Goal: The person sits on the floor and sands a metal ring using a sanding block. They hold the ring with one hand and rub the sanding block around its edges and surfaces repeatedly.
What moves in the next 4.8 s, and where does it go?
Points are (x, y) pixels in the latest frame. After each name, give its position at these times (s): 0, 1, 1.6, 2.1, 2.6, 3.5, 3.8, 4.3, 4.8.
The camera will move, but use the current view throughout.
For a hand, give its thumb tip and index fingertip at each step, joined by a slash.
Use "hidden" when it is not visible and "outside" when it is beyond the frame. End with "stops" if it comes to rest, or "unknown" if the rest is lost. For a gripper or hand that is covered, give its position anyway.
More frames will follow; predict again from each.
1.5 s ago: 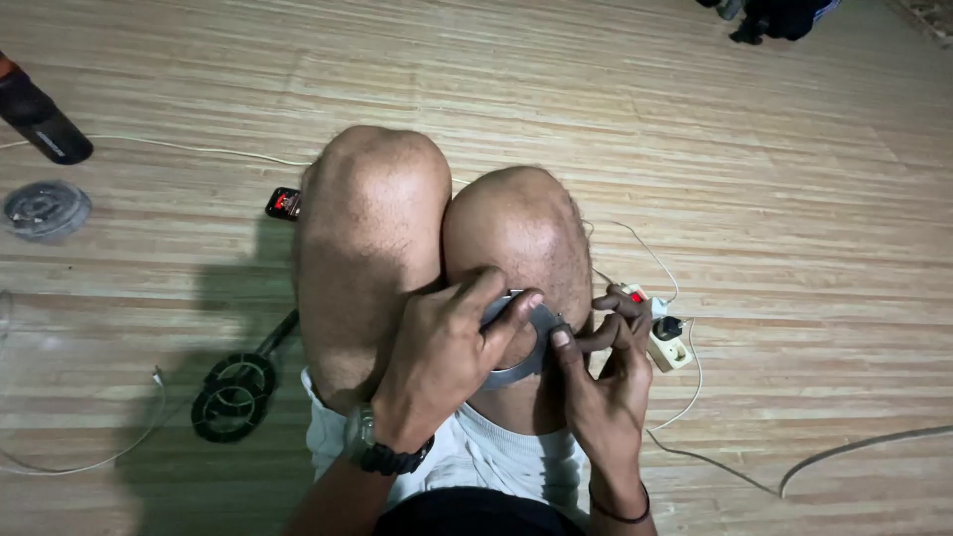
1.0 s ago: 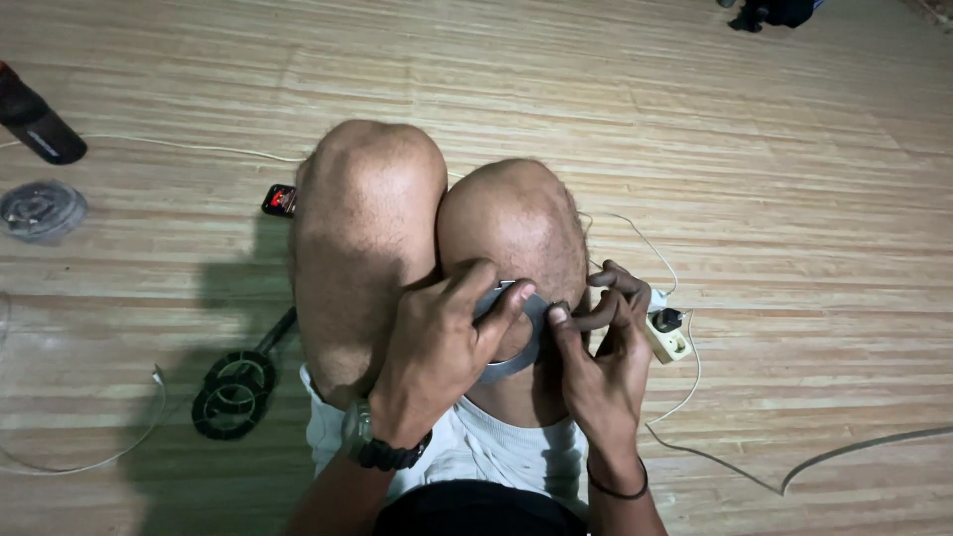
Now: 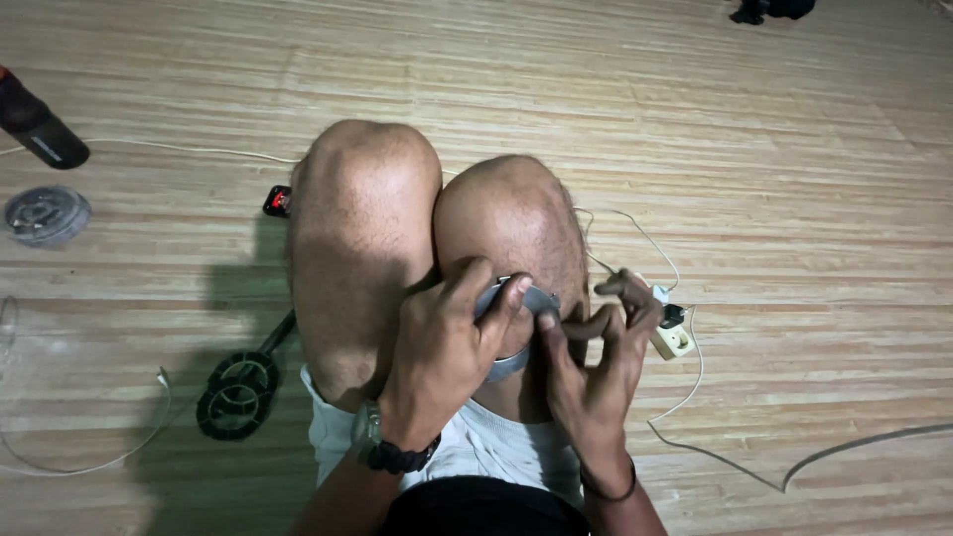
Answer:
silver metal ring with tabs: (505, 328) (507, 332) (504, 296) (495, 290) (507, 296) stops
small dark sanding block: (549, 314) (590, 342) (565, 346) (575, 337) (554, 287) (554, 295) (548, 313) stops
left hand: (520, 291)/(502, 291) (453, 267)/(474, 268) (531, 347)/(471, 246) (538, 337)/(476, 227) (527, 344)/(492, 237) (526, 344)/(495, 240) (518, 339)/(483, 239) (515, 332)/(494, 237) (519, 333)/(490, 246)
right hand: (539, 319)/(573, 349) (570, 340)/(556, 341) (553, 351)/(542, 335) (564, 344)/(564, 343) (543, 288)/(577, 319) (546, 299)/(577, 324) (542, 322)/(568, 342) (544, 313)/(569, 332) (545, 316)/(599, 263)

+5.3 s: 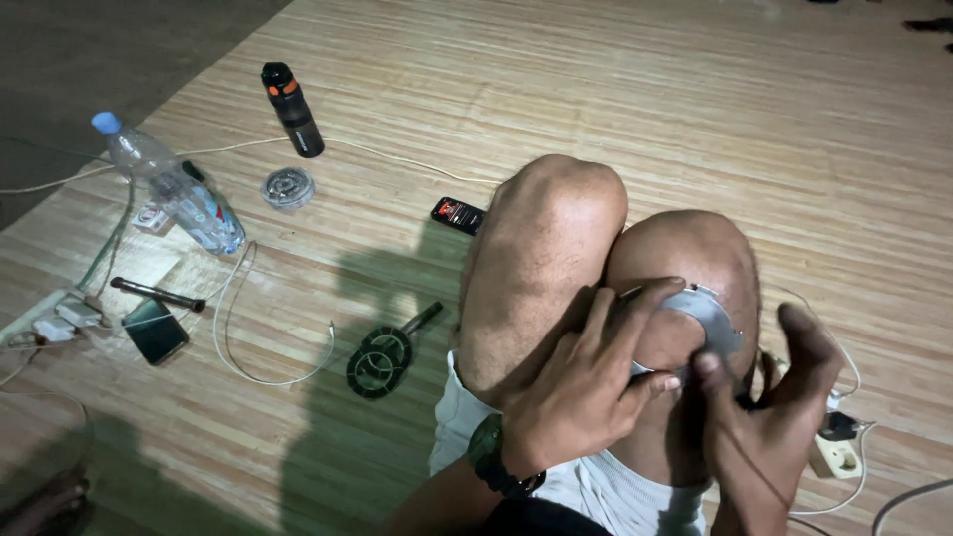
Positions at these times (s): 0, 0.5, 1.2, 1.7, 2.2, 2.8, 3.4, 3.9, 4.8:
silver metal ring with tabs: (673, 337) (671, 338) (670, 331) (669, 328) (663, 344) (652, 349) (648, 361) (645, 362) (656, 359)
small dark sanding block: (707, 356) (702, 365) (717, 322) (737, 335) (714, 327) (736, 346) (694, 334) (655, 333) (777, 345)
left hand: (671, 377)/(672, 281) (664, 334)/(666, 286) (652, 316)/(669, 280) (650, 319)/(677, 277) (652, 326)/(670, 291) (645, 331)/(653, 288) (639, 355)/(624, 316) (621, 358)/(617, 307) (646, 346)/(628, 304)
right hand: (705, 359)/(793, 315) (697, 369)/(783, 329) (709, 323)/(797, 283) (721, 333)/(806, 290) (679, 316)/(756, 258) (698, 336)/(780, 274) (638, 330)/(726, 236) (608, 339)/(670, 240) (778, 348)/(792, 340)

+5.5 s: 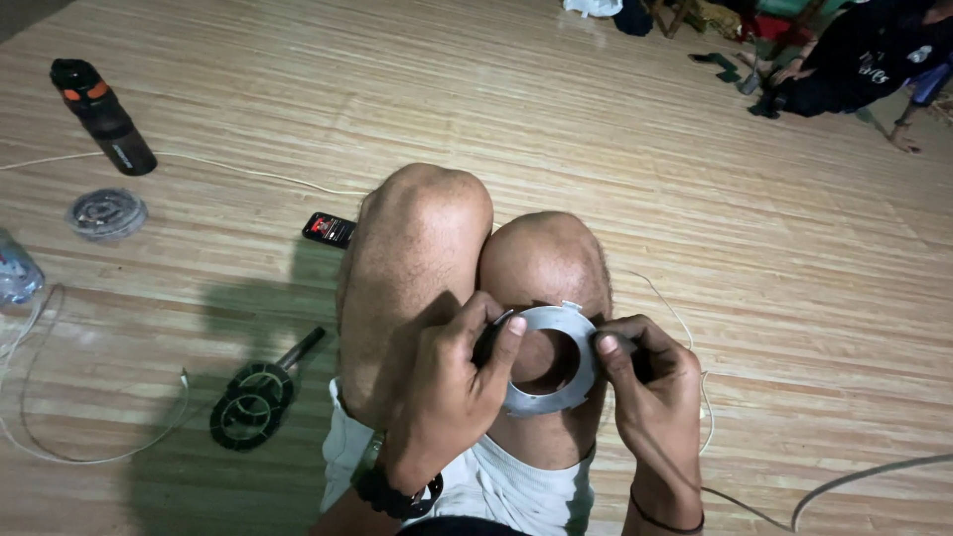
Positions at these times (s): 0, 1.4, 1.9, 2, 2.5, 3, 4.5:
silver metal ring with tabs: (543, 359) (552, 334) (538, 375) (537, 375) (549, 345) (536, 322) (541, 334)
small dark sanding block: (622, 347) (626, 346) (601, 392) (605, 386) (616, 360) (636, 351) (584, 317)
left hand: (522, 326)/(512, 337) (509, 328)/(502, 369) (521, 329)/(513, 375) (521, 327)/(515, 368) (534, 360)/(566, 348) (513, 297)/(502, 304) (551, 300)/(514, 303)
right hand: (597, 340)/(591, 348) (604, 337)/(598, 345) (574, 394)/(579, 396) (581, 387)/(578, 386) (600, 354)/(588, 360) (653, 351)/(614, 319) (573, 316)/(594, 327)

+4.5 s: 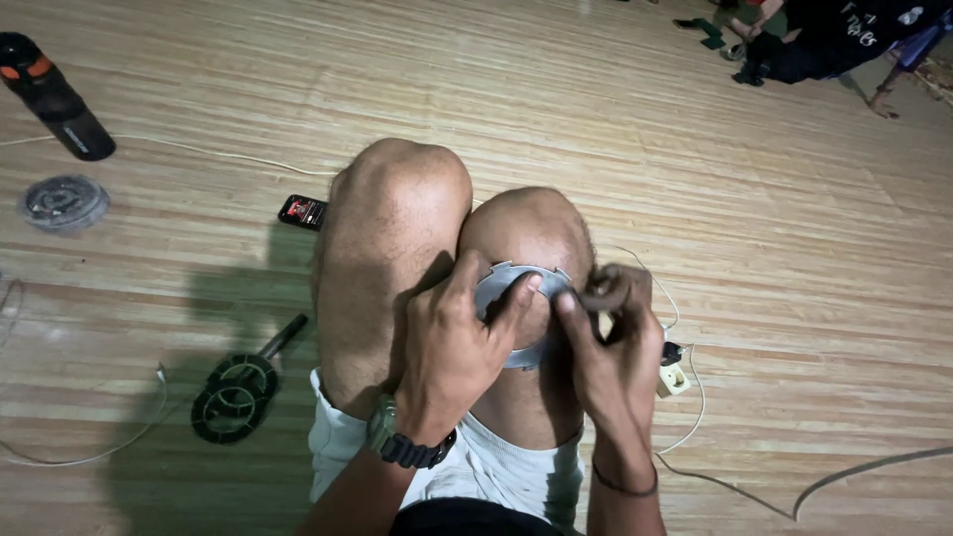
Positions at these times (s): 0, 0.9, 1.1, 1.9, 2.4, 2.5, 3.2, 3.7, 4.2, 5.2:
left hand: (532, 280)/(495, 284) (522, 285)/(492, 288) (526, 288)/(498, 284) (531, 288)/(503, 297) (534, 288)/(508, 293) (535, 289)/(510, 296) (532, 291)/(504, 301) (531, 294)/(503, 297) (530, 296)/(507, 272) (527, 298)/(505, 296)
right hand: (556, 296)/(577, 306) (551, 296)/(591, 245) (567, 313)/(600, 265) (555, 290)/(591, 257) (561, 305)/(598, 266) (557, 292)/(596, 250) (547, 298)/(590, 248) (547, 292)/(589, 240) (573, 309)/(603, 258) (563, 307)/(596, 253)

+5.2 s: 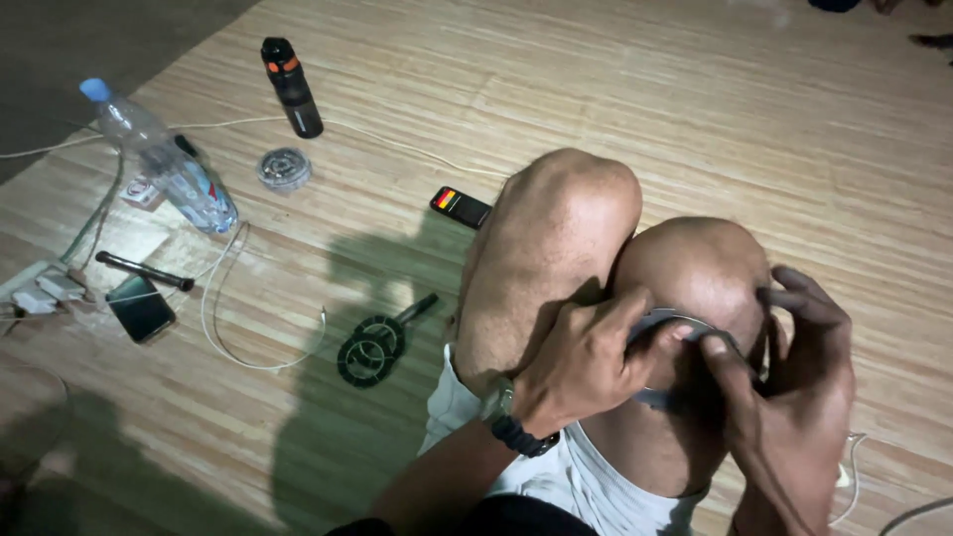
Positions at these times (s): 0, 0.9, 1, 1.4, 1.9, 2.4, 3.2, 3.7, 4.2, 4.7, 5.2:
silver metal ring with tabs: (673, 359) (667, 361) (675, 361) (670, 360) (672, 358) (666, 356) (665, 356) (668, 354) (673, 357) (676, 360) (693, 358)
small dark sanding block: (718, 339) (725, 345) (732, 348) (723, 336) (725, 333) (720, 334) (717, 329) (719, 324) (711, 317) (722, 357) (769, 349)
right hand: (713, 349)/(770, 300) (712, 357)/(718, 343) (718, 359)/(724, 352) (711, 344)/(716, 347) (715, 342)/(720, 349) (708, 339)/(710, 356) (708, 330)/(722, 343) (706, 324)/(717, 348) (698, 321)/(721, 355) (706, 359)/(710, 349) (762, 347)/(761, 372)

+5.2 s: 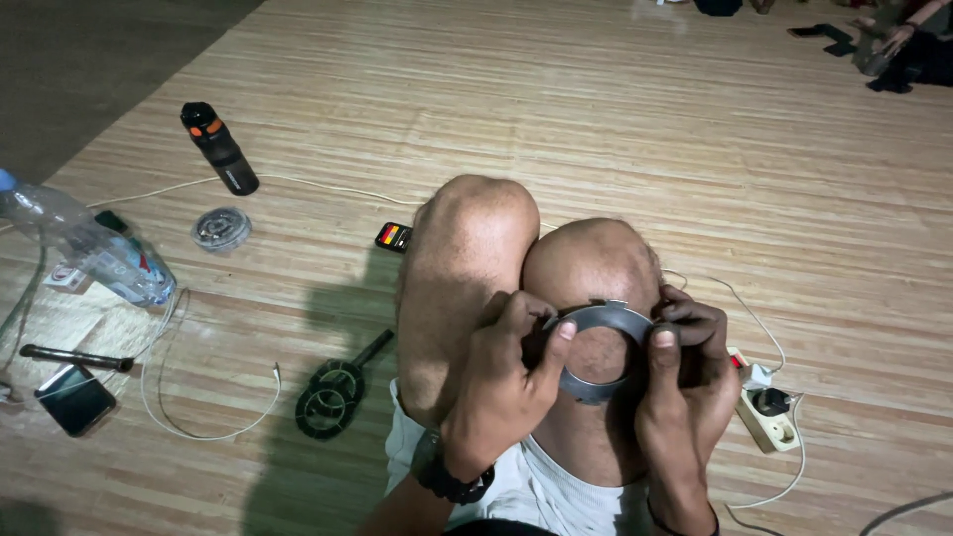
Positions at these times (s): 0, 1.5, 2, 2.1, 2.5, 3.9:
silver metal ring with tabs: (602, 351) (592, 380) (581, 370) (596, 348) (586, 354) (579, 379)
small dark sanding block: (666, 331) (641, 357) (635, 356) (669, 341) (641, 362) (655, 367)
left hand: (569, 332)/(552, 320) (604, 355)/(594, 353) (572, 340)/(562, 335) (542, 335)/(541, 313) (551, 329)/(549, 345) (541, 379)/(536, 360)
right hand: (658, 330)/(664, 353) (630, 367)/(654, 389) (629, 364)/(624, 373) (653, 349)/(652, 357) (629, 374)/(634, 366) (642, 380)/(634, 384)

